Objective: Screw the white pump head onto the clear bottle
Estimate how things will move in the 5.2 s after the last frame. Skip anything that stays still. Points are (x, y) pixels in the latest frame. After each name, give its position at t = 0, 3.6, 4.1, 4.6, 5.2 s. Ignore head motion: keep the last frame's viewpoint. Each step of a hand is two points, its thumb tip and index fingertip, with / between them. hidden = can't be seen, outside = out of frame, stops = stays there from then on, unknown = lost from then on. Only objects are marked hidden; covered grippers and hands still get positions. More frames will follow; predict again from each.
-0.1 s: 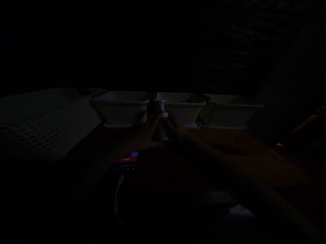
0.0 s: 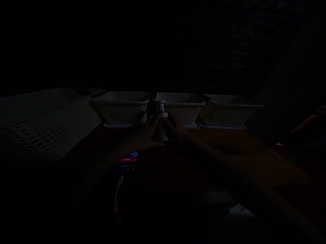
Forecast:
left hand: (164, 144)/(163, 111) (162, 148)/(167, 113) (163, 149)/(166, 113) (162, 149)/(166, 114) (162, 148)/(169, 120)

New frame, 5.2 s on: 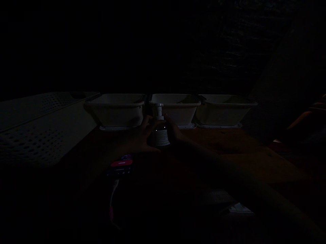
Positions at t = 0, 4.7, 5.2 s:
left hand: (159, 150)/(165, 121) (158, 151)/(161, 119) (154, 125)/(156, 110)
right hand: (165, 112)/(153, 120) (162, 117)/(154, 120) (164, 115)/(160, 115)

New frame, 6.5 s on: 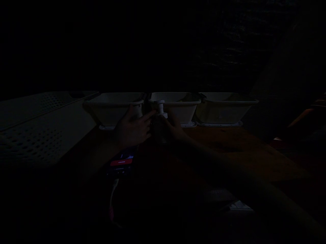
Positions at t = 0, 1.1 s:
left hand: (135, 105)/(158, 112) (155, 140)/(157, 110)

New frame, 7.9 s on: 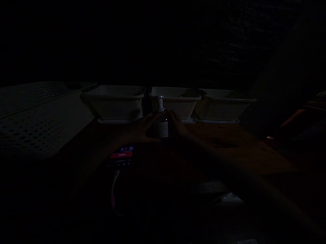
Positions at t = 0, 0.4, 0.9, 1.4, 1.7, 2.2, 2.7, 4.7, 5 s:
right hand: (167, 109)/(162, 111) (166, 109)/(158, 114) (167, 112)/(158, 117) unknown

